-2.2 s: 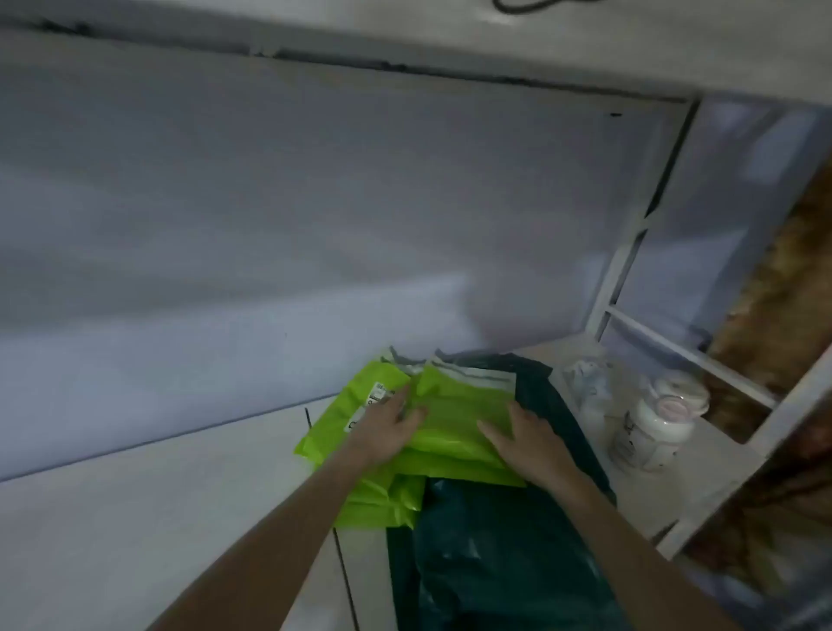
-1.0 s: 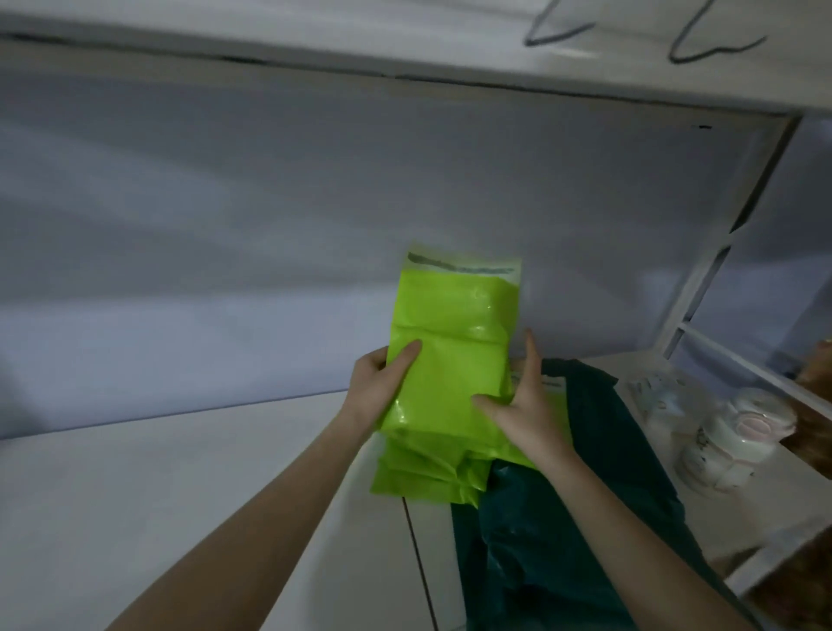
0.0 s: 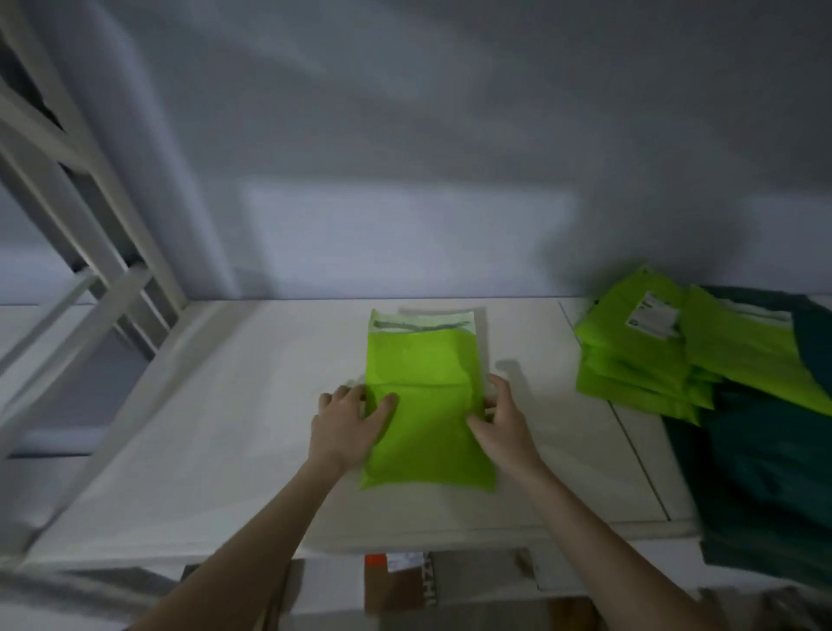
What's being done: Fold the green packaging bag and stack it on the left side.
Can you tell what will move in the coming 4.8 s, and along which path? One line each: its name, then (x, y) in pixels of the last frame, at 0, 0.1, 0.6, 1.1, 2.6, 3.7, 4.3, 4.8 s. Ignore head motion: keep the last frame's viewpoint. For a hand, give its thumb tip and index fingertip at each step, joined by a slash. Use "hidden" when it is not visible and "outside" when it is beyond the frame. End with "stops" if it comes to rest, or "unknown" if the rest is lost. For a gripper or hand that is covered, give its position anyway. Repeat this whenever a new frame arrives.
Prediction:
lime green mailer bag: (424, 401) (425, 414) (424, 407) (424, 407) (428, 416) (434, 405) (437, 409) (432, 416)
left hand: (393, 395)/(372, 396) (383, 396)/(358, 380) (419, 423)/(415, 388) (422, 424)/(389, 388) (373, 374)/(359, 361) (368, 352)/(387, 363) (397, 387)/(395, 362) (391, 390)/(380, 409)
right hand: (468, 414)/(478, 378) (467, 424)/(482, 381) (428, 418)/(428, 399) (427, 426)/(446, 385) (471, 382)/(484, 359) (500, 352)/(484, 358) (468, 386)/(496, 379) (468, 412)/(493, 391)

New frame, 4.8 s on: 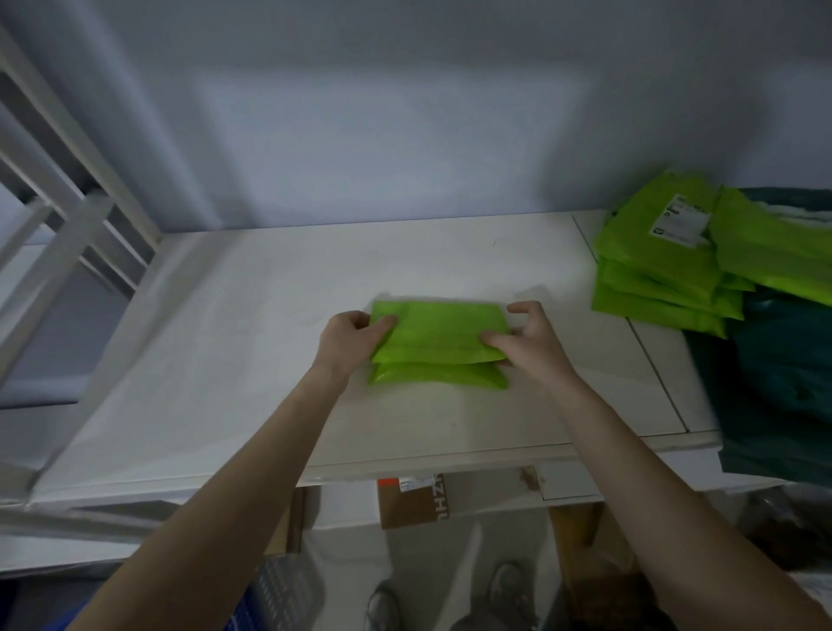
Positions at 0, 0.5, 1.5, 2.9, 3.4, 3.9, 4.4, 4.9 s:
lime green mailer bag: (438, 341) (437, 340) (439, 340) (467, 327) (462, 320) (458, 321) (458, 320) (455, 311)
left hand: (393, 316)/(382, 336) (393, 325)/(372, 342) (420, 322)/(414, 300) (411, 390)/(413, 361) (417, 388)/(411, 358) (422, 386)/(413, 350) (420, 385)/(418, 346) (422, 337)/(418, 338)
right hand: (476, 335)/(503, 311) (476, 345)/(494, 318) (433, 334)/(433, 304) (426, 381)/(433, 353) (447, 380)/(459, 356) (494, 380)/(505, 359) (511, 384)/(529, 365) (498, 341)/(514, 319)

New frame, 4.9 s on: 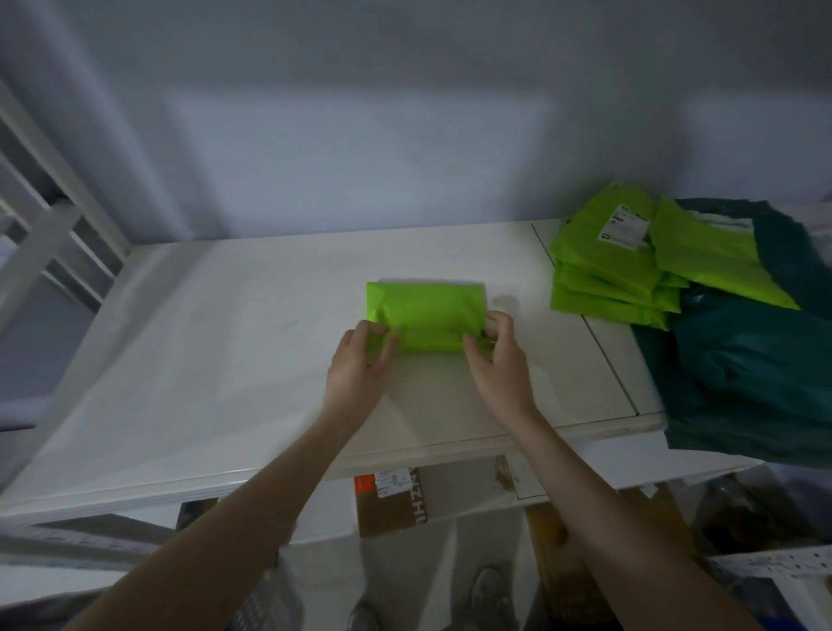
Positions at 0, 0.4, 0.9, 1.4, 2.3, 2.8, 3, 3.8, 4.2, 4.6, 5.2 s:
lime green mailer bag: (426, 316) (341, 295) (234, 345) (217, 342) (179, 340) stops
lime green mailer bag: (718, 252) (718, 252) (718, 252) (718, 252) (718, 252) (718, 252) (718, 252) (706, 257) (714, 247) (647, 222) (426, 321)
left hand: (395, 336)/(391, 338) (284, 321)/(281, 294) (132, 336)/(115, 319) (176, 340)/(172, 304) (258, 275)/(252, 228) (532, 258)/(525, 215) (604, 260)/(587, 216) (690, 257)/(663, 229) (686, 242)/(672, 217) (610, 211)/(578, 186) (394, 324)/(367, 295)
right hand: (466, 338)/(480, 317) (368, 320)/(376, 294) (247, 316)/(214, 294) (185, 341)/(205, 319) (350, 279)/(365, 236) (605, 272)/(630, 236) (673, 276)/(702, 239) (764, 265)/(772, 263) (769, 256)/(802, 230) (689, 246)/(744, 195) (459, 344)/(473, 307)

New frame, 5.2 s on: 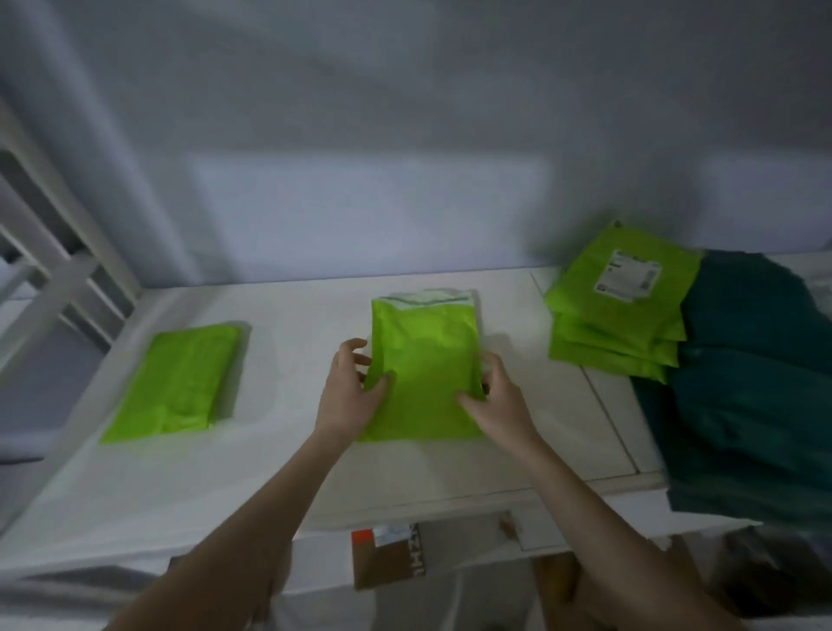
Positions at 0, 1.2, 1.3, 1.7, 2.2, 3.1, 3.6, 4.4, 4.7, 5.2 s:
lime green mailer bag: (424, 368) (415, 394) (415, 399) (412, 405) (417, 410) (419, 412) (421, 408) (417, 402) (415, 408) (417, 387)
left hand: (391, 374)/(366, 344) (404, 407)/(396, 374) (396, 376)/(388, 350) (402, 373)/(400, 339) (366, 324)/(351, 318) (355, 333)/(352, 318) (418, 366)/(406, 333) (389, 349)/(364, 314) (351, 379)/(327, 347) (351, 372)/(354, 363)
right hand: (456, 395)/(470, 357) (413, 414)/(424, 383) (414, 388)/(425, 357) (408, 364)/(416, 333) (413, 369)/(420, 330) (413, 371)/(421, 335) (417, 371)/(432, 332) (454, 341)/(473, 321) (456, 376)/(468, 352) (459, 374)/(453, 366)

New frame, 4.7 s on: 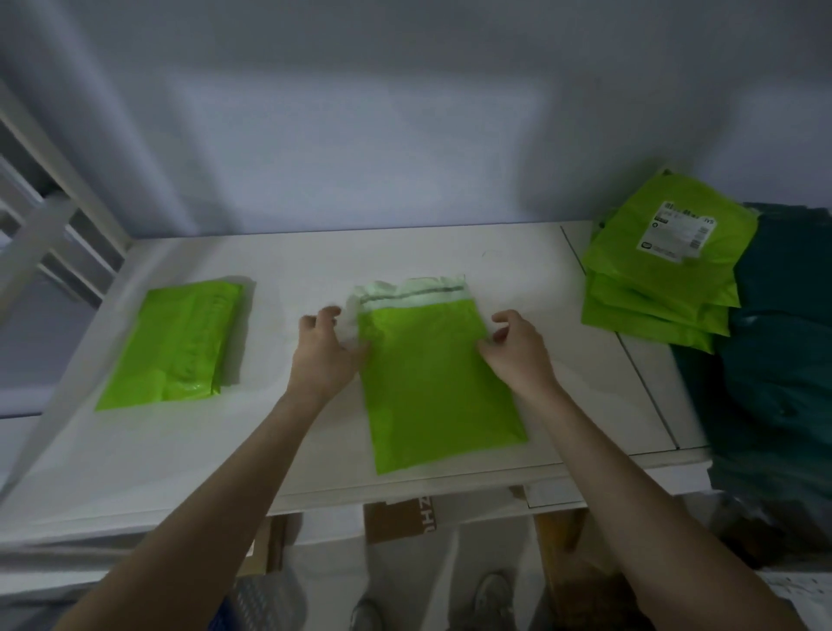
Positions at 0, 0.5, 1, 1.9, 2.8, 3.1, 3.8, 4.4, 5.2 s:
lime green mailer bag: (432, 373) (433, 354) (435, 343) (434, 344) (432, 344) (432, 347) (429, 345) stops
left hand: (365, 344)/(338, 309) (366, 337)/(368, 327) (370, 295)/(393, 303) (383, 335)/(383, 320) (389, 355)/(376, 323) (388, 356)/(372, 316) (432, 343)/(415, 302) (430, 350)/(424, 308) (411, 334)/(386, 292)
right hand: (480, 342)/(493, 316) (483, 341)/(478, 332) (509, 297)/(490, 310) (476, 353)/(492, 317) (479, 366)/(481, 328) (482, 361)/(484, 324) (472, 325)/(507, 278) (421, 332)/(418, 305) (446, 327)/(455, 293)

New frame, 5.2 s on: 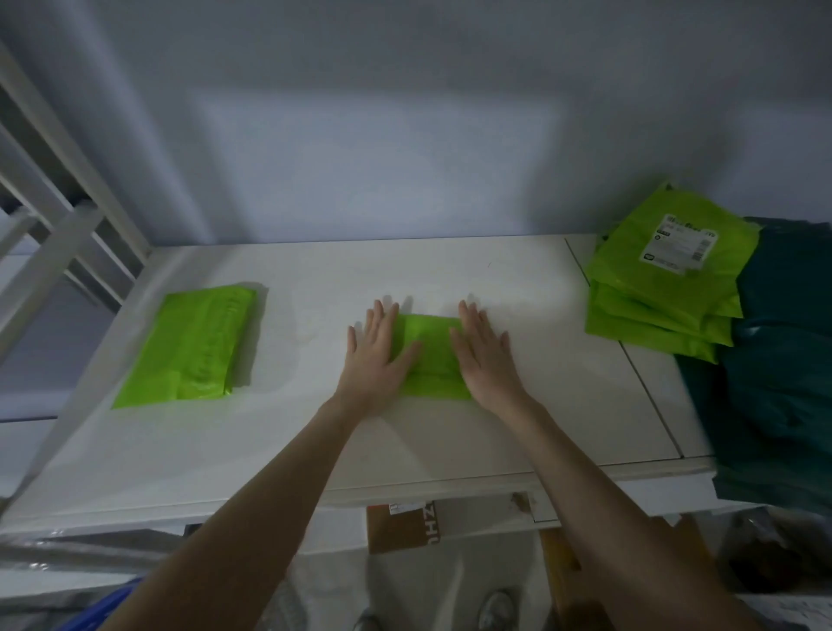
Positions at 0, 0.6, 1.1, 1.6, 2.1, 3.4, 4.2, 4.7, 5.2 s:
lime green mailer bag: (430, 354) (440, 347) (442, 338) (433, 325) (435, 325) (439, 331) (397, 313) (203, 321) (187, 339)
left hand: (417, 339)/(394, 299) (434, 397)/(433, 349) (398, 400)/(393, 359) (388, 394)/(383, 374) (388, 394)/(383, 372) (385, 354)/(381, 338) (341, 302)/(325, 285) (168, 333)/(147, 305) (188, 326)/(194, 290)
right hand: (451, 333)/(461, 301) (438, 398)/(446, 378) (408, 387)/(412, 361) (395, 377)/(403, 364) (406, 377)/(421, 361) (492, 363)/(521, 340) (432, 304)/(460, 259) (222, 337)/(245, 296) (205, 339)/(210, 306)

